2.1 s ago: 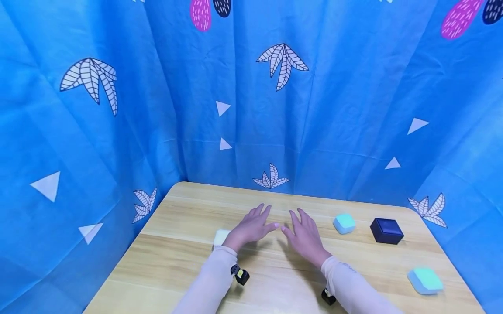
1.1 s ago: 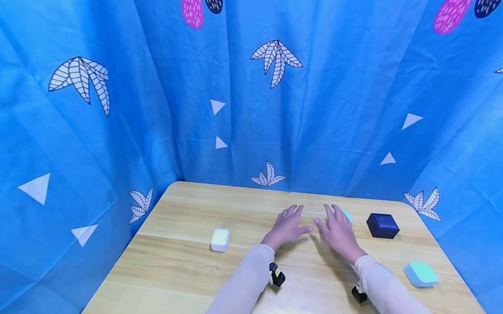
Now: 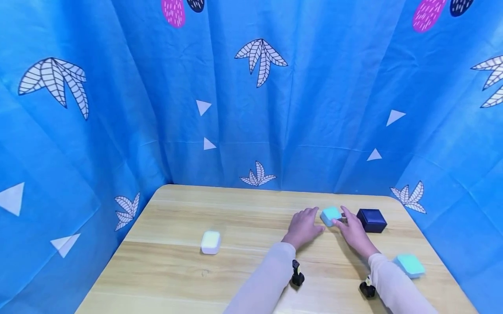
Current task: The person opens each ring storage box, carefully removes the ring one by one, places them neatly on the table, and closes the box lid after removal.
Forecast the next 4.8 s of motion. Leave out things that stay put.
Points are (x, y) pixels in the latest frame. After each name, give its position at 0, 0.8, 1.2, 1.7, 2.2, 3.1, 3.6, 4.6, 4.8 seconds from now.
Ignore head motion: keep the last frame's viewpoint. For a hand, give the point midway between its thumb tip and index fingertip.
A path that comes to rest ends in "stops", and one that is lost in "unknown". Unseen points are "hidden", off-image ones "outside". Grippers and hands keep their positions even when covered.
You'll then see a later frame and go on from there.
small turquoise ring box: (331, 216) (331, 215) (328, 215) (320, 218) (314, 221) (302, 227) (298, 228) (284, 236) (281, 237)
left hand: (319, 218) (325, 218) (322, 218) (316, 220) (306, 224) (295, 228) (292, 229) (280, 236) (277, 238)
right hand: (335, 212) (332, 216) (330, 217) (323, 218) (316, 221) (300, 228) (297, 229) (285, 237) (281, 240)

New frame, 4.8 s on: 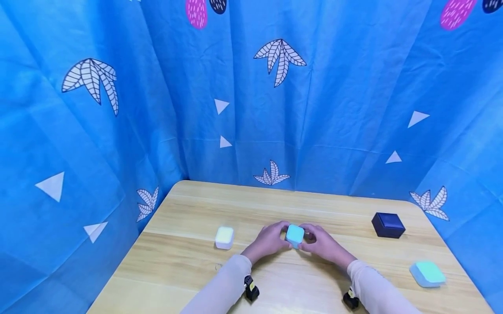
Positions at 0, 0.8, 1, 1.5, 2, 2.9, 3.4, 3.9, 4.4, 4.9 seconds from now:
small turquoise ring box: (295, 235) (282, 238) (278, 238) (271, 238) (267, 238) stops
left hand: (290, 236) (276, 240) (273, 240) (266, 241) (261, 240) stops
right hand: (294, 239) (280, 242) (277, 242) (270, 242) (266, 241) (264, 239) (263, 240) (263, 239) (265, 236) (266, 232)

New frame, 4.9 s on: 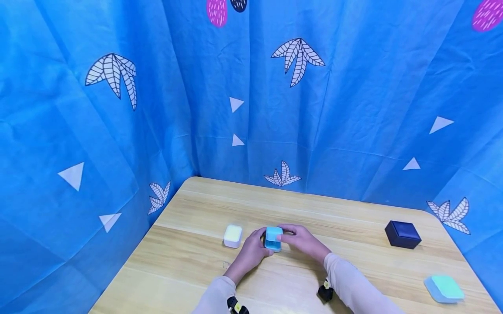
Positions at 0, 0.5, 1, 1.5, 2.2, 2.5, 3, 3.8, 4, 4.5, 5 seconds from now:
thin silver ring: hidden (273, 243) (273, 243) (273, 243) (273, 243) (273, 243) (272, 243) (273, 243) (273, 244) (275, 248) (272, 260)
right hand: (275, 232) (276, 227) (275, 228) (283, 224) (274, 243) (271, 245) (270, 244) (271, 243) (272, 243) (273, 245) (269, 261)

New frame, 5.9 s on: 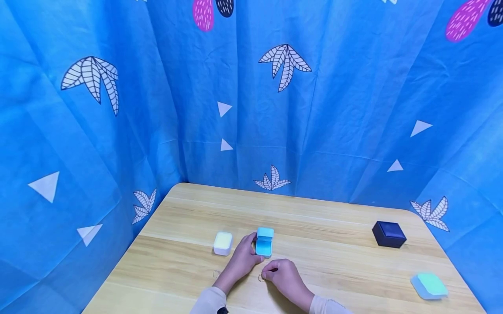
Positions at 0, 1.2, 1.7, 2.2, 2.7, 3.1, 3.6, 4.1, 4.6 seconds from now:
right hand: (258, 277) (264, 240) (266, 225) (265, 227) (264, 232) (263, 233) (264, 235) (262, 244) (262, 246)

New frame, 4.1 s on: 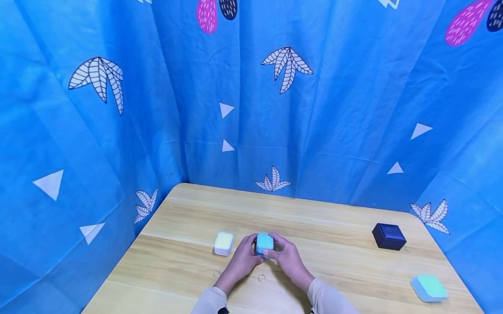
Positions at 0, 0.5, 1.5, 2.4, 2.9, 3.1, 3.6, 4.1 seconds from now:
left hand: (258, 248) (258, 247) (260, 247) (274, 235) (295, 237) (306, 236) (335, 246) (360, 258)
right hand: (263, 244) (262, 246) (263, 246) (285, 243) (308, 245) (319, 246) (343, 253) (369, 261)

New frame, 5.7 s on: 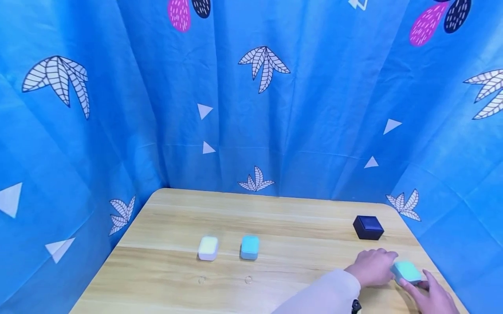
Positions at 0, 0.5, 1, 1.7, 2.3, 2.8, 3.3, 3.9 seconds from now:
mint green ring box: (406, 273) (409, 272) (404, 272) (391, 271) (375, 268) (360, 265) (343, 260) (322, 255)
right hand: (414, 279) (407, 278) (404, 277) (392, 274) (378, 270) (363, 267) (345, 262) (324, 256)

